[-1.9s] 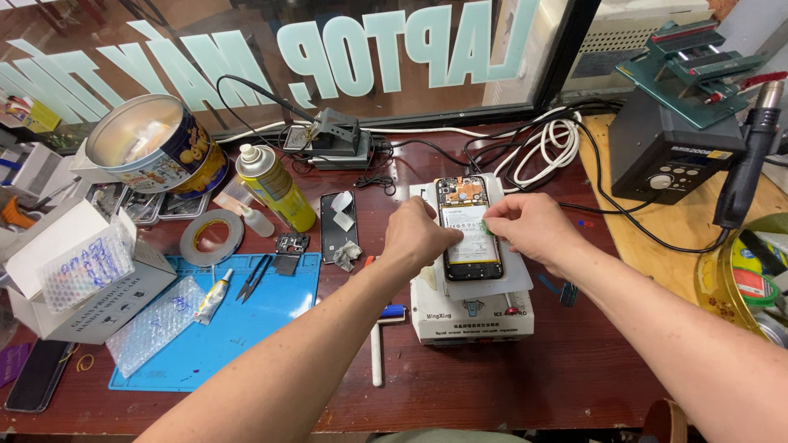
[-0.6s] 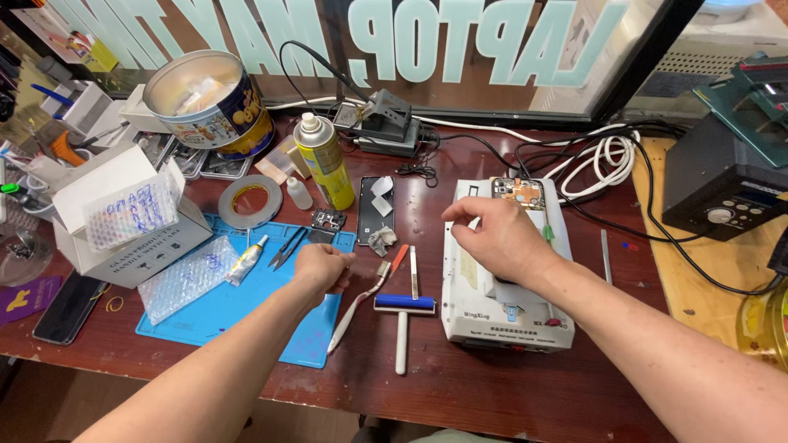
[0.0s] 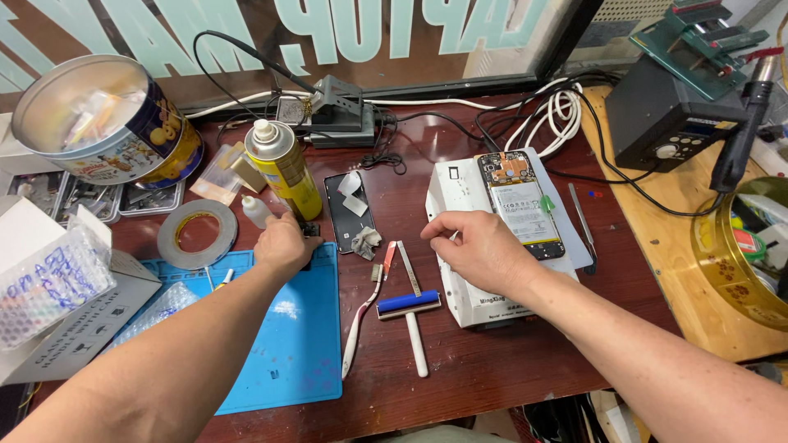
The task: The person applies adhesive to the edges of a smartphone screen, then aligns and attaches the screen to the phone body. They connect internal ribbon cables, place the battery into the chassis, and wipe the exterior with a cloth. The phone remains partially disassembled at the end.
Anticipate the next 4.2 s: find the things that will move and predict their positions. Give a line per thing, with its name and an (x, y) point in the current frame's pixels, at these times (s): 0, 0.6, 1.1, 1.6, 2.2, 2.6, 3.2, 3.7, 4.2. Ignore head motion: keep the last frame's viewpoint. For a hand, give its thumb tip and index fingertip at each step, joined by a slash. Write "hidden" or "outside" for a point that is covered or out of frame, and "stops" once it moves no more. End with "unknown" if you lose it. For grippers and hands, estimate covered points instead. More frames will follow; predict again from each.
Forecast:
black phone motherboard cover: (309, 231) (322, 226) (530, 159) (533, 172) (524, 174) (526, 174) (552, 141) stops
left hand: (321, 242)/(294, 225) (313, 232)/(314, 223) (502, 148)/(506, 145) (483, 172)/(490, 159) (496, 177)/(485, 152) (497, 148)/(489, 138) (552, 213)/(536, 183) (551, 211)/(530, 183) (548, 216)/(527, 184)
right hand: (436, 246)/(427, 242) (468, 208)/(459, 196) (542, 133)/(527, 123) (535, 148)/(526, 142) (527, 162)/(520, 155) (533, 150)/(529, 150) (576, 125)/(577, 128) stops

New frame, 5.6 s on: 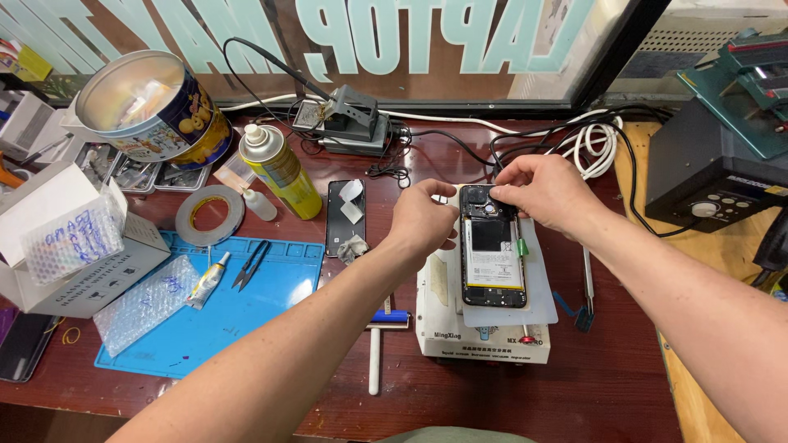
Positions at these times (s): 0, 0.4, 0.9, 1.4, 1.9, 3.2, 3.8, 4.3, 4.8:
black phone motherboard cover: (485, 214) (489, 215) (493, 216) (492, 216) (496, 214) (501, 215) (496, 216) stops
left hand: (456, 211)/(455, 195) (470, 195)/(453, 190) (483, 198)/(461, 192) (484, 200)/(462, 188) (483, 199)/(464, 188) (487, 198)/(468, 192) (491, 186)/(466, 193) (498, 190)/(463, 188) (465, 202)/(459, 184)
right hand: (493, 193)/(498, 191) (495, 197)/(503, 190) (504, 188)/(503, 192) (512, 189)/(512, 191) (515, 191)/(511, 191) (517, 193)/(513, 190) (510, 192)/(507, 192) (514, 203)/(508, 191) (509, 208)/(505, 191)

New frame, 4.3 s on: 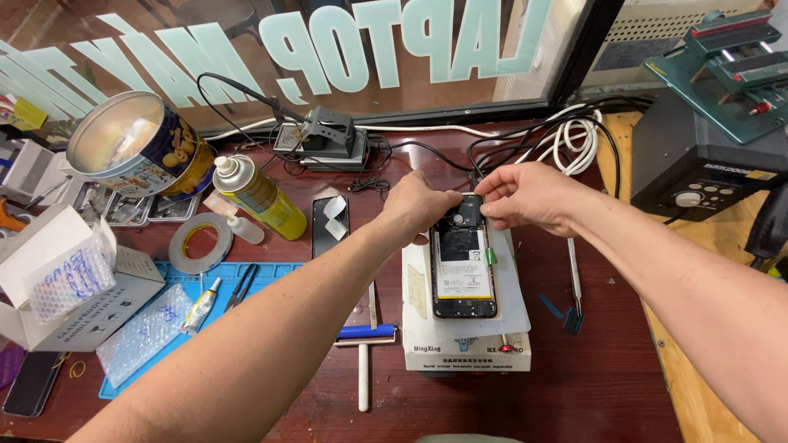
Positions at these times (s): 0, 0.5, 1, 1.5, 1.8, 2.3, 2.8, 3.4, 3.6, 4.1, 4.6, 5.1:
silver screwdriver with red cap: (505, 341) (505, 341) (505, 341) (505, 341) (505, 341) (505, 341) (505, 341) (505, 341) (505, 341) (511, 349) (543, 290) (415, 249)
left hand: (463, 197)/(432, 197) (433, 211)/(429, 194) (437, 218)/(429, 198) (443, 222)/(434, 195) (445, 217)/(440, 194) (343, 287)/(339, 294) (320, 305)/(317, 310) (372, 256)/(376, 265) (393, 271)/(393, 271) (422, 263)/(422, 262) (360, 314)/(358, 313) (382, 242)/(398, 248)
right hand: (482, 208)/(476, 197) (477, 214)/(473, 198) (457, 214)/(479, 199) (460, 214)/(481, 191) (468, 215)/(484, 196) (470, 202)/(471, 205) (383, 255)/(382, 252) (421, 243)/(423, 239) (545, 253)/(547, 247) (506, 338)/(520, 313) (551, 295)/(544, 281) (452, 229)/(443, 231)

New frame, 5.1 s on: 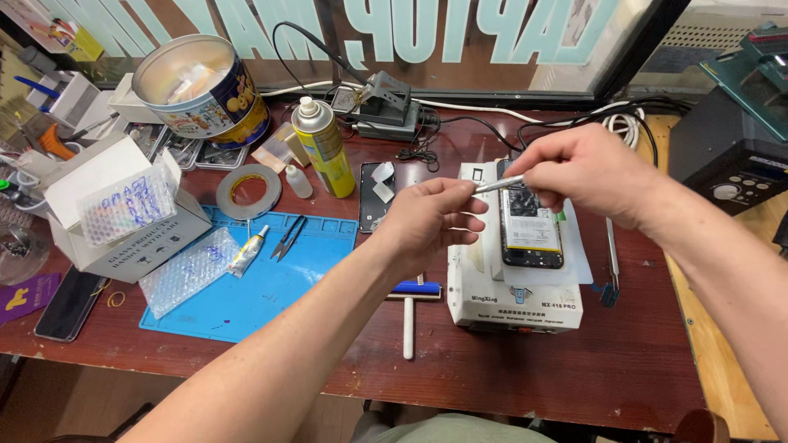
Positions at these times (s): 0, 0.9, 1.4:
silver screwdriver with red cap: (507, 183) (459, 149) (553, 150)
left hand: (465, 183)/(474, 192) (315, 225)/(313, 230) (452, 192)/(452, 188)
right hand: (533, 175)/(519, 180) (461, 155)/(479, 134) (556, 152)/(591, 133)

